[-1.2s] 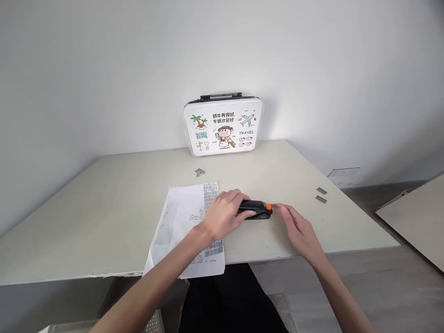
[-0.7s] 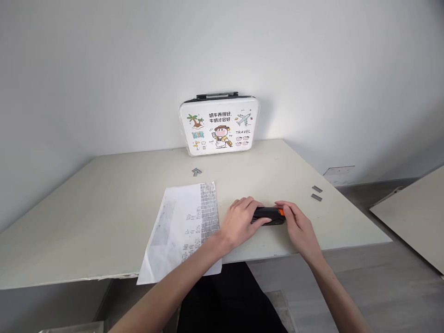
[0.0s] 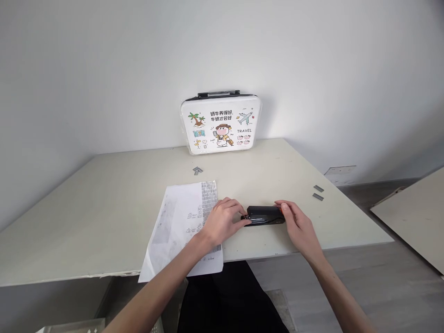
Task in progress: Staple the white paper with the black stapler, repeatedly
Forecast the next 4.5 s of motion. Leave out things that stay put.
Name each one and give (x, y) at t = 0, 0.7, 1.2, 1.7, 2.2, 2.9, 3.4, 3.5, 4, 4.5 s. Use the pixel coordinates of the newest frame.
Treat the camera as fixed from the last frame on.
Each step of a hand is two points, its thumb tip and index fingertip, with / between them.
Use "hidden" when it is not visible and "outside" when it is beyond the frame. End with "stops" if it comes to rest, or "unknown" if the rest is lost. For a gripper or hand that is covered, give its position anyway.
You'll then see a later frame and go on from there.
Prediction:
strip of staples: (196, 173) (195, 172) (203, 174) (234, 213) (237, 217) (233, 218) hidden hidden hidden hidden
left hand: (251, 223)/(246, 218) (197, 175)/(195, 172) (202, 175)/(203, 178) (232, 212)/(235, 216) (237, 212)/(238, 216) (236, 221)/(236, 217) (237, 224)/(236, 221) (241, 225)/(240, 220) (250, 221)/(247, 207) (223, 221)/(223, 207)
right hand: (284, 205)/(275, 204) (279, 206)/(271, 205) (279, 206)/(270, 204) (278, 206)/(270, 206) (279, 206)/(271, 206) (279, 206)/(270, 206) (286, 204)/(275, 204) (285, 205)/(273, 204) (280, 208)/(270, 204) (267, 215)/(267, 206)

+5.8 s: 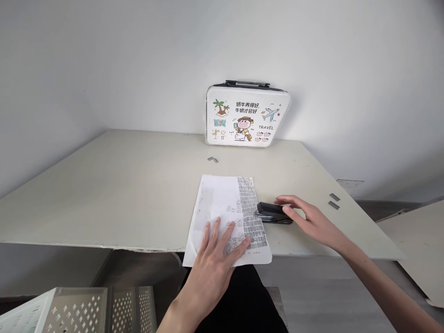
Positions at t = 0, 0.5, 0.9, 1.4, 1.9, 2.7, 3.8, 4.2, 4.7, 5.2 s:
black stapler: (275, 213) (273, 212) (270, 214) (266, 212) (266, 213) (265, 214) (289, 212) (270, 213) (287, 216) (321, 224)
white printed paper: (228, 218) (239, 220) (240, 220) (240, 220) (240, 220) (241, 220) (240, 221) (233, 220) (231, 220) (239, 218)
left hand: (220, 257)/(253, 239) (235, 257)/(263, 240) (239, 257)/(265, 241) (242, 257)/(265, 241) (243, 258)/(264, 241) (243, 258)/(264, 241) (243, 258)/(265, 242) (236, 258)/(258, 241) (245, 272)/(253, 239) (209, 238)/(213, 212)
right hand: (283, 207)/(276, 202) (259, 188)/(252, 192) (255, 188)/(249, 195) (252, 190)/(249, 198) (252, 191)/(248, 199) (252, 192)/(247, 199) (248, 198)/(244, 192) (261, 198)/(251, 195) (289, 220)/(289, 212) (321, 230)/(324, 222)

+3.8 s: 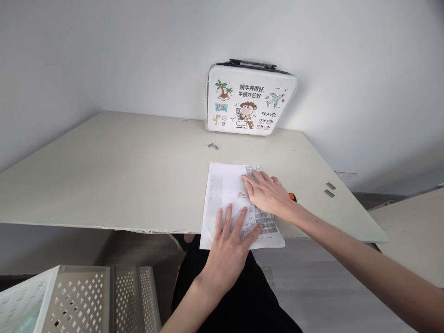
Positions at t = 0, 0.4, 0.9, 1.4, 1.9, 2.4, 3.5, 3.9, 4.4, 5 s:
black stapler: (286, 198) (269, 199) (285, 202) (317, 209) (313, 203) (262, 186) (232, 189) (233, 193) (234, 197) (235, 182)
white printed paper: (239, 205) (233, 205) (229, 205) (236, 203) (284, 181) (292, 182) stops
strip of staples: hidden hidden hidden hidden hidden hidden hidden (203, 185) (200, 197) (197, 190)
left hand: (241, 240)/(262, 226) (233, 240)/(256, 224) (242, 252)/(252, 222) (208, 222)/(212, 197) (273, 196)/(266, 179) (226, 189)/(228, 178) (186, 177)/(189, 175) (186, 174)/(194, 177) (197, 185)/(205, 182) (216, 192)/(216, 177)
right hand: (247, 184)/(243, 179) (261, 183)/(250, 181) (286, 206)/(286, 199) (316, 215)/(319, 208) (314, 208)/(316, 200) (264, 190)/(261, 183) (251, 181)/(241, 181) (243, 196)/(236, 191) (248, 203)/(235, 203) (247, 189)/(240, 179)

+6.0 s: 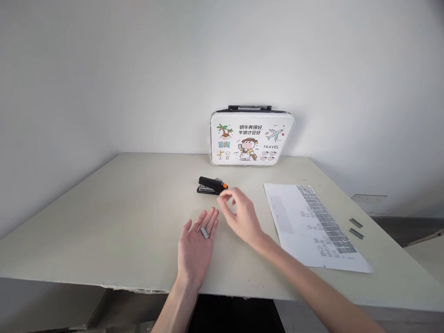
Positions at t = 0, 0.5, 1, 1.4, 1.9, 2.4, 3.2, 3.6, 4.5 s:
white printed paper: (310, 224) (310, 224) (310, 224) (310, 224) (310, 224) (310, 224) (310, 224) (310, 224) (293, 239)
strip of staples: (205, 232) (240, 232) (365, 235) (363, 238) (368, 245) stops
left hand: (194, 220)/(205, 210) (229, 220)/(242, 215) (221, 227)/(221, 228) (222, 230)/(222, 231) (223, 232)/(223, 234) (224, 235)/(225, 238) (221, 236)/(223, 237) (221, 236)/(224, 238) (223, 238)/(226, 241)
right hand: (221, 199)/(219, 198) (246, 235)/(242, 235) (371, 243)/(371, 242) (369, 240)/(366, 241) (314, 247)/(309, 246) (273, 257)/(269, 264) (272, 257)/(268, 262) (271, 257)/(267, 263) (297, 274)/(291, 245)

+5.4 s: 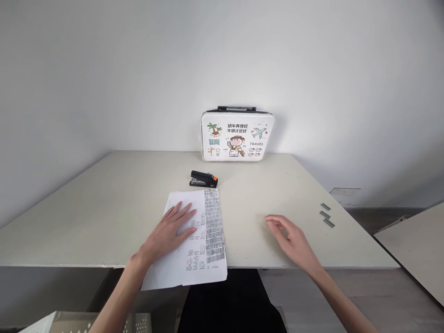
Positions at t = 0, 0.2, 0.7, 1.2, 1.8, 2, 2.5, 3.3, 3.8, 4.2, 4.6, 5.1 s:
black stapler: (203, 179) (203, 179) (203, 179) (203, 179) (203, 179) (203, 179) (203, 179) (210, 177) (269, 221) stops
left hand: (194, 229)/(198, 211) (180, 215)/(181, 204) (167, 210)/(170, 211) (168, 210)/(170, 211) (167, 210)/(170, 212) (167, 210)/(170, 212) (175, 200)/(177, 199) (207, 176)/(209, 174) (265, 221)/(263, 214) (268, 226)/(266, 218) (257, 230)/(254, 224) (241, 228)/(237, 220)
right hand: (271, 223)/(265, 221) (274, 220)/(269, 223) (274, 221)/(270, 226) (274, 222)/(269, 225) (274, 222)/(269, 226) (274, 222)/(269, 226) (274, 221)/(269, 225) (274, 221)/(267, 224) (290, 212)/(281, 212) (288, 213)/(279, 214) stops

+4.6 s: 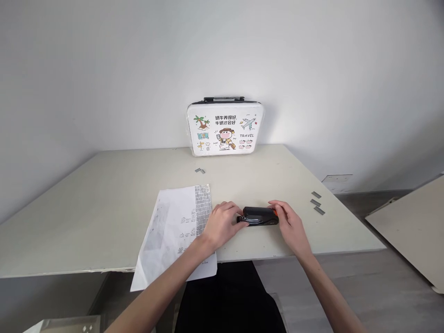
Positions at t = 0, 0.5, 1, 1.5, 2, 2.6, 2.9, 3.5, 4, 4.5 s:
strip of staples: (203, 171) (203, 171) (202, 171) (224, 181) (230, 200) (234, 218) (232, 218) hidden hidden hidden
left hand: (247, 225)/(244, 219) (230, 225)/(226, 217) (201, 172)/(205, 170) (222, 183)/(223, 182) (234, 203)/(233, 201) (234, 219)/(236, 218) (234, 221)/(237, 221) (230, 222)/(229, 220) (246, 222)/(242, 220) (247, 226)/(244, 215)

